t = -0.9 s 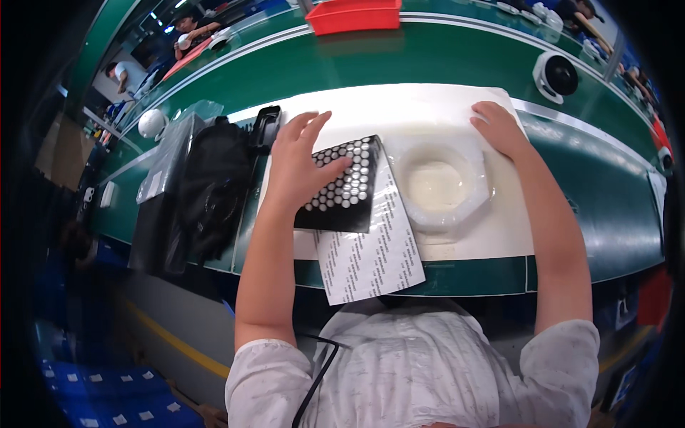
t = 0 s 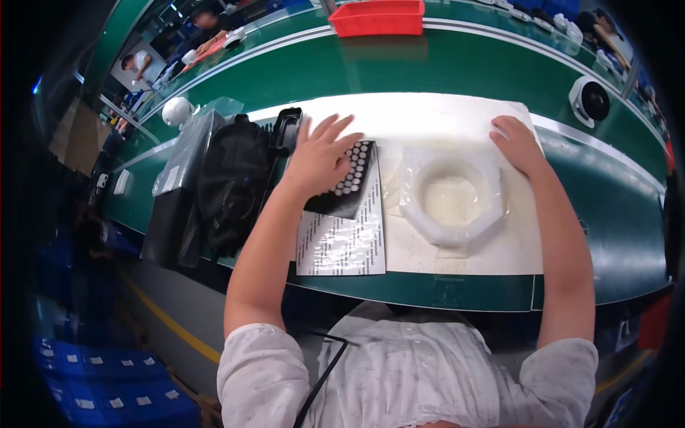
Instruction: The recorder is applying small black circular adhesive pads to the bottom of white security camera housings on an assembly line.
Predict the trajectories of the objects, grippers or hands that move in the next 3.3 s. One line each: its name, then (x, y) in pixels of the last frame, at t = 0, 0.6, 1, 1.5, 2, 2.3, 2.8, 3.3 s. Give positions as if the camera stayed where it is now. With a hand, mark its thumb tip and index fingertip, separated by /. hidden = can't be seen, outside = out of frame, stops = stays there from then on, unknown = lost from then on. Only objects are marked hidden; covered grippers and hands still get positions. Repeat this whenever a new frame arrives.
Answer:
black plastic case: (286, 131) (286, 131) (288, 129) (296, 120) stops
left hand: (353, 158)/(358, 136) (350, 140)/(358, 128) (358, 158)/(340, 133) (363, 156)/(345, 131) (373, 164)/(385, 141) unknown
right hand: (495, 134)/(496, 125) (496, 136)/(497, 126) (498, 136)/(499, 126) (504, 135)/(504, 125) (514, 137)/(513, 125) stops

